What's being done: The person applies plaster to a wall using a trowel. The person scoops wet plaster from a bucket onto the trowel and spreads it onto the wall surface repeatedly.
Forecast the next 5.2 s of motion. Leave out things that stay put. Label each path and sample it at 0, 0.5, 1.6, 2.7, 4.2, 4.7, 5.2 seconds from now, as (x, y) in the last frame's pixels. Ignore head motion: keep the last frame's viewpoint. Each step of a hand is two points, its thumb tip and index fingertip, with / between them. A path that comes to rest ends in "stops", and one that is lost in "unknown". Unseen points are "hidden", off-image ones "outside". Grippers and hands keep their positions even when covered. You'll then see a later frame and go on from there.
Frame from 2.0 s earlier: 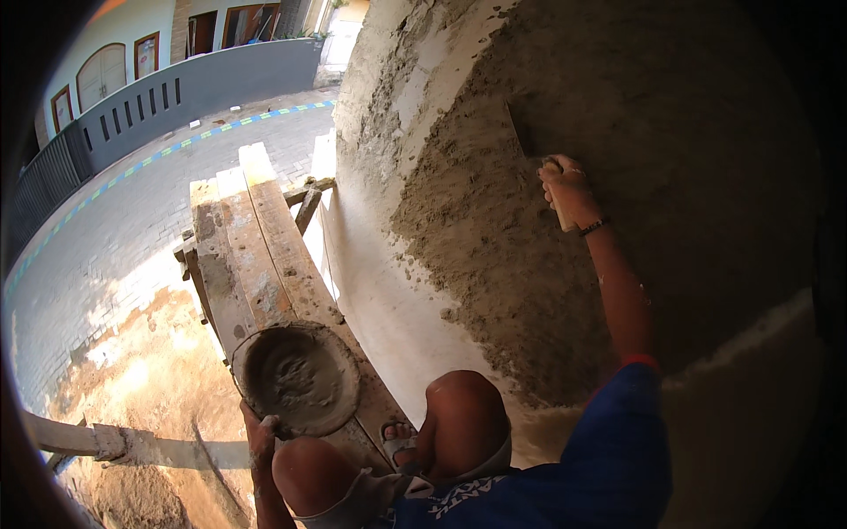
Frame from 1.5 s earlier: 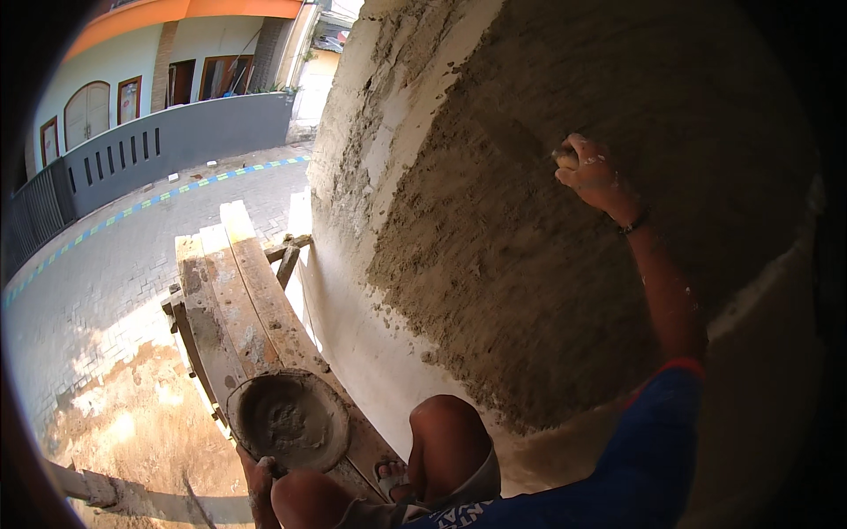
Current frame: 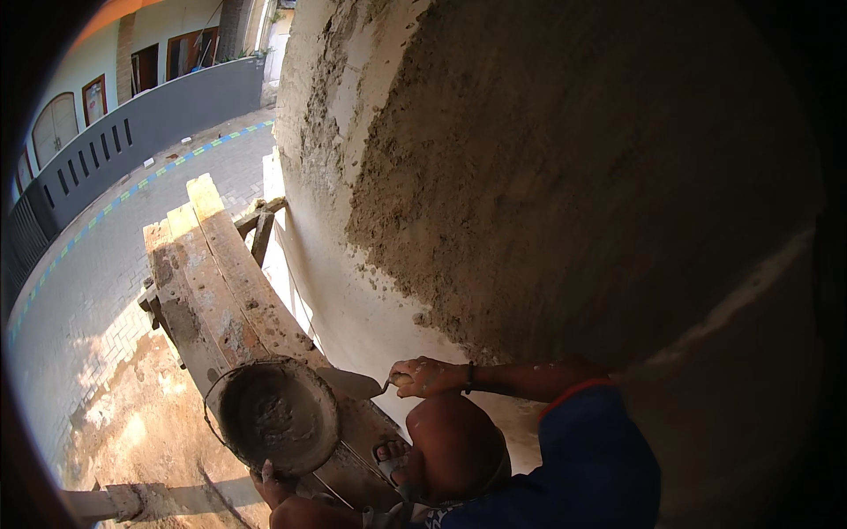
round plaster bucket: (277, 418) (273, 427) (301, 459) (383, 502) (387, 502) (379, 501) (397, 500)
wooden-handled metal trowel: (364, 386) (384, 417) (590, 504) (399, 462) (457, 499) (594, 377) (449, 482)
left hand: (261, 460)/(255, 451) (256, 467)/(250, 455) (329, 491)/(330, 489) outside/(343, 523) outside outside/(343, 527) outside/(357, 525)
right hand: (404, 397)/(397, 381) (414, 435)/(414, 420) (615, 519)/(615, 516) (421, 469)/(411, 461) (502, 499)/(496, 485) (609, 399)/(606, 385) (494, 476)/(481, 470)

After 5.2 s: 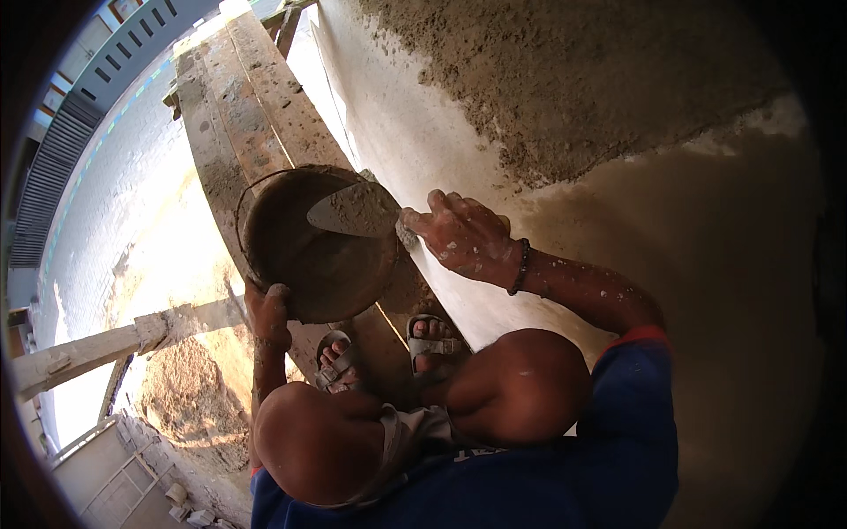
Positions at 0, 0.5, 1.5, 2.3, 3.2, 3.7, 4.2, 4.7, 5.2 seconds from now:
wooden-handled metal trowel: (369, 214) (359, 257) (398, 205) (509, 169) (578, 126) (608, 17) (354, 193) (358, 264) (340, 237)
right hand: (435, 233)/(418, 216) (384, 271)/(373, 250) (477, 233)/(465, 216) (528, 198)/(534, 186) (641, 187)/(648, 154) (616, 49)/(622, 44) (416, 204)/(406, 192) (380, 266)/(372, 248) (391, 252)/(385, 233)

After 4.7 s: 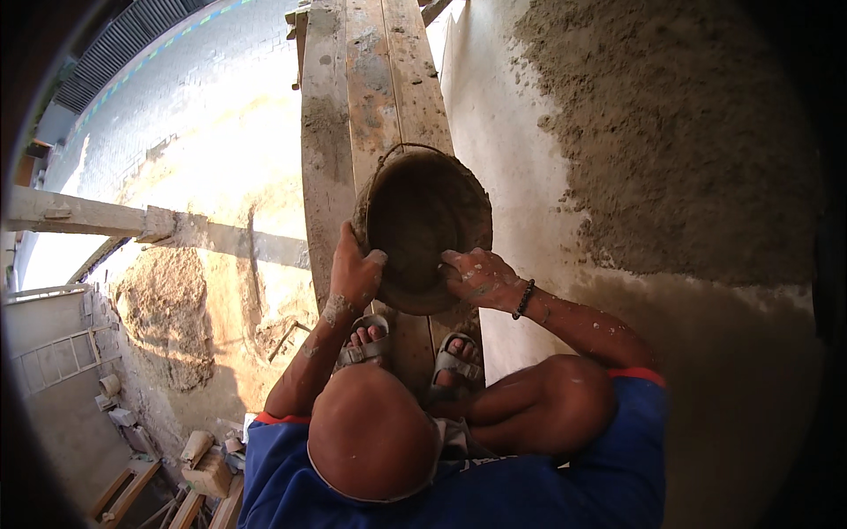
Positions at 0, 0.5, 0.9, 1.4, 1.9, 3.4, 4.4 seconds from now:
round plaster bucket: (423, 231) (408, 228) (401, 232) (406, 227) (427, 234) (408, 233) (406, 229)
wooden-handled metal trowel: (435, 266) (437, 235) (526, 154) (747, 131) (486, 213) (475, 115) (647, 89)
left hand: (376, 254)/(364, 223) (355, 249)/(348, 221) (346, 247)/(343, 219) (349, 249)/(339, 217) (376, 256)/(362, 226) (353, 247)/(337, 212) (348, 250)/(336, 220)
right hand: (456, 277)/(453, 257) (479, 271)/(478, 250) (624, 246)/(621, 192) (762, 179)/(765, 165) (502, 234)/(499, 218) (572, 193)/(570, 138) (656, 123)/(666, 117)

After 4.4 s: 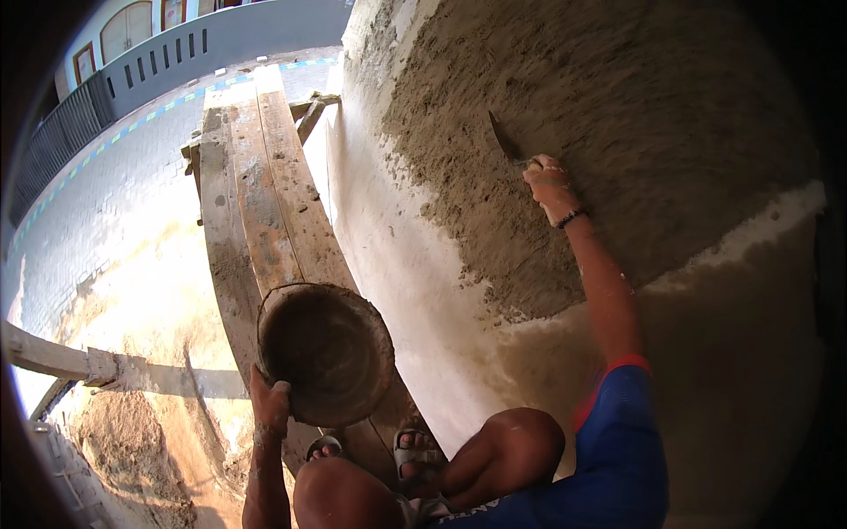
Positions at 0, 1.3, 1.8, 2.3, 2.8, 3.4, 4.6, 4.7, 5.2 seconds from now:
round plaster bucket: (326, 354) (340, 353) (346, 355) (338, 355) (314, 353) (314, 348) (349, 344) stops
wooden-handled metal trowel: (508, 145) (388, 329) (382, 358) (377, 371) (403, 266) (741, 65) (386, 309) (386, 307) (370, 372)
left hand: (281, 387)/(263, 360) (301, 382)/(287, 349) (313, 382)/(294, 356) (302, 383)/(287, 358) (273, 381)/(267, 355) (272, 375)/(262, 349) (304, 349)/(292, 330) (305, 350)/(293, 330) (306, 354)/(289, 338)
right hand: (524, 175)/(533, 163) (455, 297)/(447, 293) (403, 365)/(392, 355) (399, 384)/(388, 372) (495, 312)/(491, 263) (747, 99)/(741, 97) (411, 329)/(401, 314) (410, 322)/(403, 307) (383, 383)/(381, 379)

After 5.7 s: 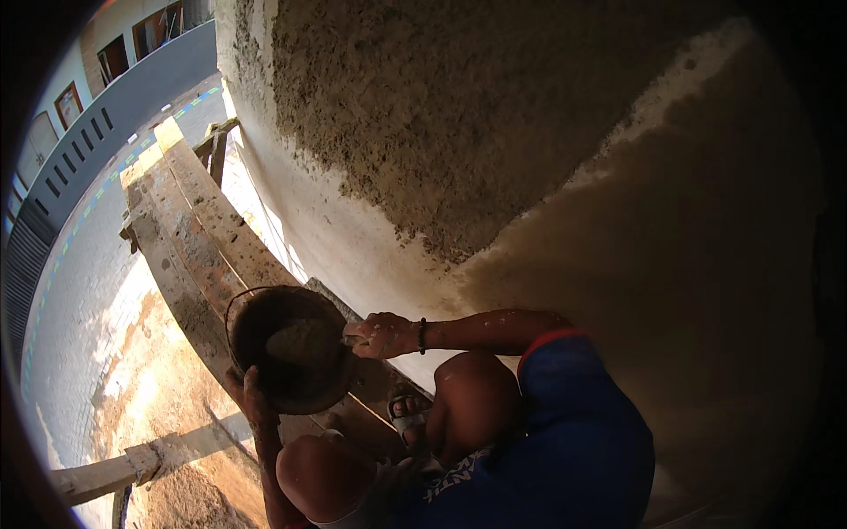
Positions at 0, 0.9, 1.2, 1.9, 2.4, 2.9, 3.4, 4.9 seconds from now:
round plaster bucket: (292, 349) (285, 350) (291, 346) (289, 348) (288, 350) (305, 346) (336, 335) (371, 215)
wooden-handled metal trowel: (318, 343) (706, 81) (578, 192) (661, 130) (503, 304) (443, 285) (371, 312) (651, 135)
left hand: (249, 365)/(242, 357) (242, 370)/(237, 359) (253, 365)/(242, 354) (250, 370)/(240, 357) (248, 373)/(239, 359) (268, 369)/(259, 356) (293, 348)/(283, 324) (263, 235)/(256, 200)
right hand: (358, 321)/(367, 324) (716, 118)/(720, 108) (637, 243)/(629, 216) (707, 174)/(707, 144) (584, 311)/(567, 279) (499, 309)/(483, 278) (403, 318)/(386, 304) (734, 177)/(698, 165)

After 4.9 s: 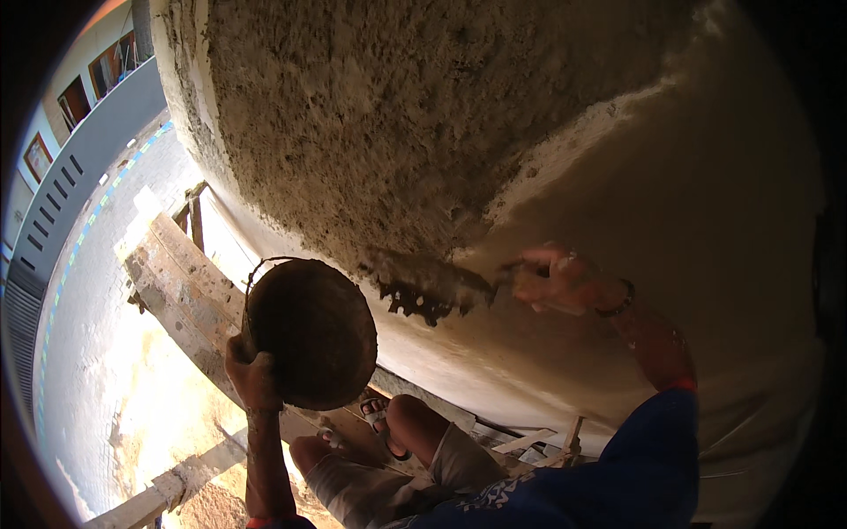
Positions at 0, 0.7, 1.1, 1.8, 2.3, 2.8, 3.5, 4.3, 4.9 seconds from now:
round plaster bucket: (311, 333) (308, 389) (268, 446) (268, 459) (250, 502) (205, 502) (195, 428) (152, 449) (191, 494)
wooden-handled metal trowel: (450, 280) (450, 222) (524, 174) (704, 38) hidden (363, 235) (396, 441) hidden outside
left hand: (266, 355)/(257, 336) (248, 436)/(229, 408) (213, 502)/(188, 473) outside/(180, 496) outside/(170, 519) unknown
right hand: (516, 302)/(506, 280) (495, 258)/(491, 237) (576, 218)/(565, 196) (751, 121)/(718, 49) unknown

